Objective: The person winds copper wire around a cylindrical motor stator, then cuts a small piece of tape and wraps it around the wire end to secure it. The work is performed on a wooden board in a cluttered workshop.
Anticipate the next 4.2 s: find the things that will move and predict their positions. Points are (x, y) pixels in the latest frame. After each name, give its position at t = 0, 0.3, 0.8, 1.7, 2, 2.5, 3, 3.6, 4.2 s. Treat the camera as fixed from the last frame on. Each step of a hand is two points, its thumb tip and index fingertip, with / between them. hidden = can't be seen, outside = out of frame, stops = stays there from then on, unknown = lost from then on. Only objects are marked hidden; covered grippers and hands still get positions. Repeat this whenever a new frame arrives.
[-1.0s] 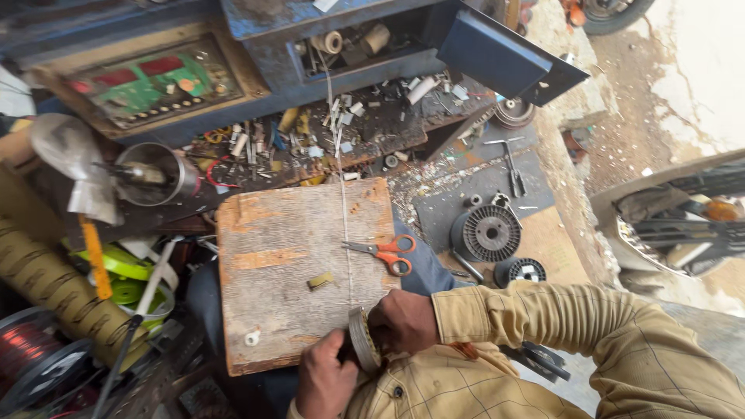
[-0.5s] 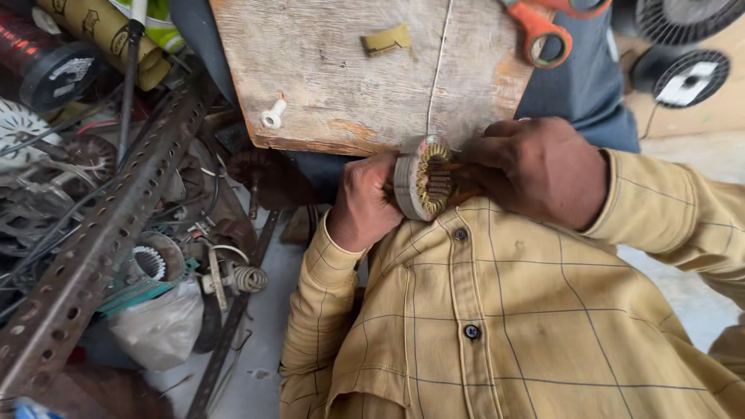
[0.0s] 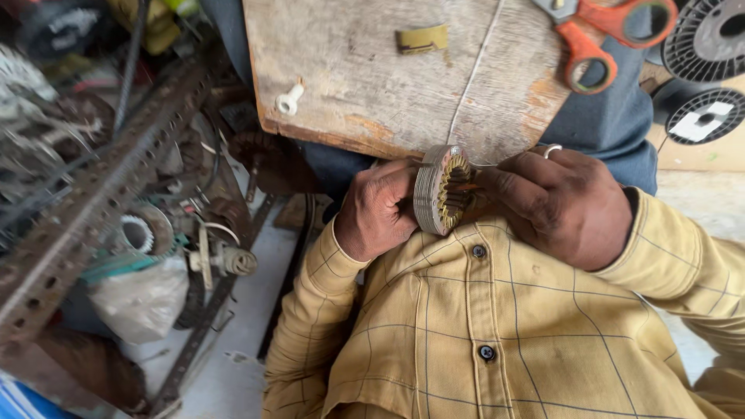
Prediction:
cylindrical motor stator: (442, 191) (431, 192) (442, 174) (441, 171) (433, 170) (437, 175) (438, 174) (435, 171) (433, 170)
copper wire coil: (471, 189) (465, 190) (473, 185) (480, 178) (478, 167) stops
left hand: (432, 201)/(430, 183) (435, 201)/(430, 174) (418, 188)/(423, 174) (440, 178)/(440, 154) (447, 175)/(440, 155) (446, 179)/(439, 153) (448, 180)/(442, 159) (444, 184)/(439, 163) (450, 195)/(437, 154)
right hand: (498, 204)/(483, 175) (493, 226)/(470, 200) (508, 221)/(473, 192) (503, 213)/(477, 182) (493, 201)/(465, 169) (496, 199)/(463, 169) (494, 200)/(465, 172) (485, 205)/(462, 174) (487, 209)/(466, 169)

